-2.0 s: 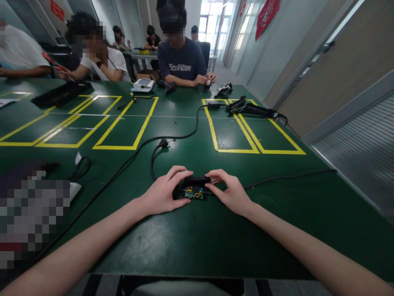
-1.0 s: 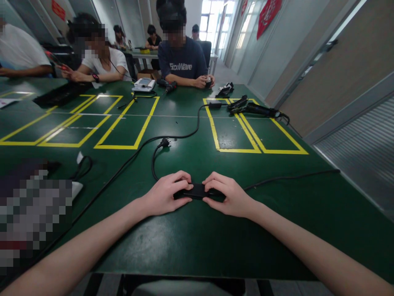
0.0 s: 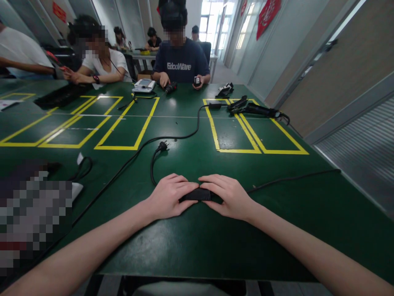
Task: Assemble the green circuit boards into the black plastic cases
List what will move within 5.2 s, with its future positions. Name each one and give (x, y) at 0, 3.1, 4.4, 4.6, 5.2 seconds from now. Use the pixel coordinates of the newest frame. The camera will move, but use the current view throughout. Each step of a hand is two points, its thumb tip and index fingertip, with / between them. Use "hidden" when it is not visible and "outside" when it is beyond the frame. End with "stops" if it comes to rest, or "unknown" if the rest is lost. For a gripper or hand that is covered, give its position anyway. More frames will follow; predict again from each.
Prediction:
green circuit board with power cord: hidden hidden hidden (278, 152) (207, 197)
black plastic case bottom half: (198, 199) hidden hidden (267, 153) (193, 237)
left hand: (197, 199)/(199, 189) (192, 203)/(198, 195) (192, 203)/(198, 195) (193, 203)/(198, 194) (203, 225)/(193, 206)

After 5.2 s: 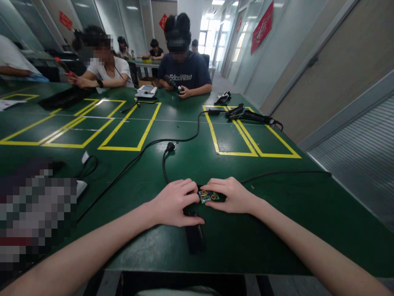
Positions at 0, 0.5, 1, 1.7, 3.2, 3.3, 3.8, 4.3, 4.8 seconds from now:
green circuit board with power cord: (209, 197) (209, 193) (200, 197) (196, 195) (193, 188) (193, 188) (191, 182) (196, 189) (194, 190)
black plastic case top half: hidden (201, 187) (197, 185) (195, 184) (195, 176) stops
black plastic case bottom half: (195, 235) (199, 215) (197, 220) (193, 213) (196, 202) (196, 201) (195, 198) stops
left hand: (205, 223)/(195, 206) (187, 205)/(197, 198) (194, 214)/(194, 192) (188, 200)/(191, 187) (183, 187)/(189, 186) (183, 186)/(187, 184) (182, 181)/(185, 179) (182, 189)/(182, 188) (182, 191)/(181, 194)
right hand: (207, 201)/(201, 193) (206, 198)/(201, 189) (197, 204)/(194, 196) (196, 202)/(187, 189) (199, 193)/(194, 179) (199, 192)/(194, 181) (198, 184)/(195, 175) (206, 189)/(204, 190) (204, 190)/(203, 190)

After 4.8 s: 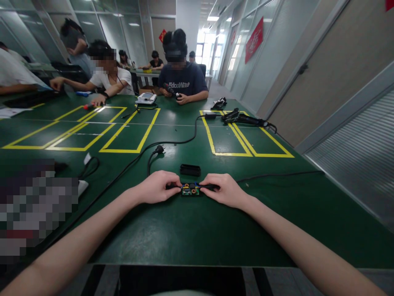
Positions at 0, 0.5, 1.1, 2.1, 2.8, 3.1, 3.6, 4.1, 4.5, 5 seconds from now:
black plastic case top half: (190, 170) (190, 170) (190, 170) (193, 177) (193, 180) (193, 184) (191, 190) (191, 190) (191, 194) (189, 198)
left hand: (180, 190)/(179, 193) (182, 188)/(179, 192) (183, 189)/(180, 190) (184, 189)/(184, 183) (184, 190)/(188, 177) (184, 190)/(187, 182) (180, 197)/(188, 184) (184, 196)/(187, 188) (182, 202)/(188, 190) (184, 201)/(183, 199)
right hand: (201, 189)/(200, 189) (198, 186)/(199, 188) (200, 184)/(203, 184) (200, 183)/(193, 169) (200, 183)/(196, 176) (197, 187)/(195, 184) (196, 196)/(193, 187) (196, 199)/(194, 189) (194, 201)/(192, 192) (189, 204)/(191, 197)

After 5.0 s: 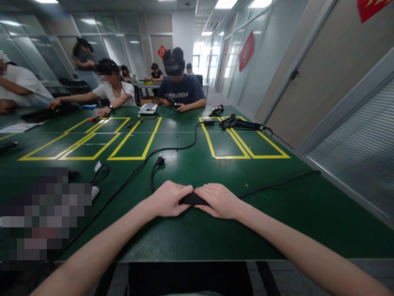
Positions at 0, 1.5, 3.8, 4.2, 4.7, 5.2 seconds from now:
green circuit board with power cord: hidden hidden (270, 161) (257, 163) (239, 165) (197, 205)
black plastic case top half: (193, 197) (195, 190) (275, 157) hidden hidden hidden
black plastic case bottom half: (193, 203) (195, 196) (267, 165) (252, 167) (232, 169) (198, 227)
left hand: (188, 204)/(187, 201) (195, 194)/(193, 187) (190, 197)/(193, 196) (190, 197)/(193, 197) (190, 195)/(194, 194) (199, 219)/(198, 196)
right hand: (193, 206)/(195, 199) (199, 201)/(191, 187) (281, 154)/(283, 155) unknown

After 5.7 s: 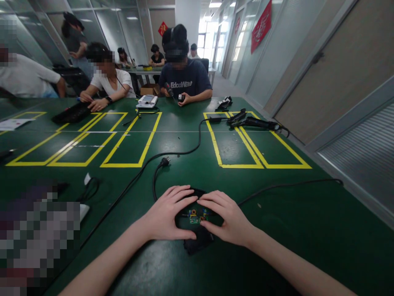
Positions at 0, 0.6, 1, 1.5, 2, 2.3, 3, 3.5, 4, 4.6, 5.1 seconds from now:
green circuit board with power cord: (198, 217) (195, 208) (195, 207) (195, 205) (194, 205) (194, 205) (197, 221) (195, 211) (197, 207) stops
black plastic case bottom half: (199, 241) (198, 224) (197, 223) (199, 223) (199, 225) (196, 222) (197, 228) (195, 218) (197, 213) stops
left hand: (194, 240)/(199, 198) (185, 207)/(193, 205) (183, 205)/(185, 206) (182, 204)/(187, 193) (180, 206)/(184, 198) (180, 205)/(181, 205) (177, 217)/(180, 218) (178, 210)/(180, 211) (181, 207)/(183, 208) (183, 207)/(186, 211) (185, 211)/(187, 186)
right hand: (202, 222)/(195, 205) (211, 225)/(188, 204) (207, 214)/(193, 200) (210, 210)/(201, 196) (209, 230)/(204, 205) (208, 219)/(205, 205) (215, 219)/(215, 219) (211, 213)/(208, 213) (212, 204)/(210, 209) (212, 208)/(209, 211) (217, 200)/(209, 191)

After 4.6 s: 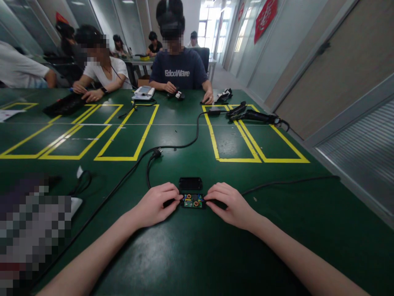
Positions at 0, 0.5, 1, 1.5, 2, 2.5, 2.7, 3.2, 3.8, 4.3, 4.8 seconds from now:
black plastic case top half: (191, 183) (191, 183) (193, 187) (194, 186) (194, 186) (195, 187) (195, 188) (194, 187) (195, 192) (194, 200) (194, 200)
left hand: (178, 200)/(181, 205) (181, 205)/(183, 180) (181, 207)/(188, 179) (181, 209)/(189, 181) (181, 208)/(188, 195) (180, 208)/(186, 198) (180, 208)/(186, 198) (181, 207)/(187, 197) (181, 207)/(185, 198) (182, 206)/(186, 201) (185, 208)/(184, 208)
right hand: (207, 202)/(205, 204) (213, 193)/(205, 184) (206, 193)/(201, 191) (205, 190)/(202, 190) (207, 189)/(204, 190) (207, 191)/(206, 198) (207, 191)/(206, 197) (207, 191)/(201, 183) (210, 186)/(203, 193) (207, 190)/(204, 199) (203, 203)/(204, 203)

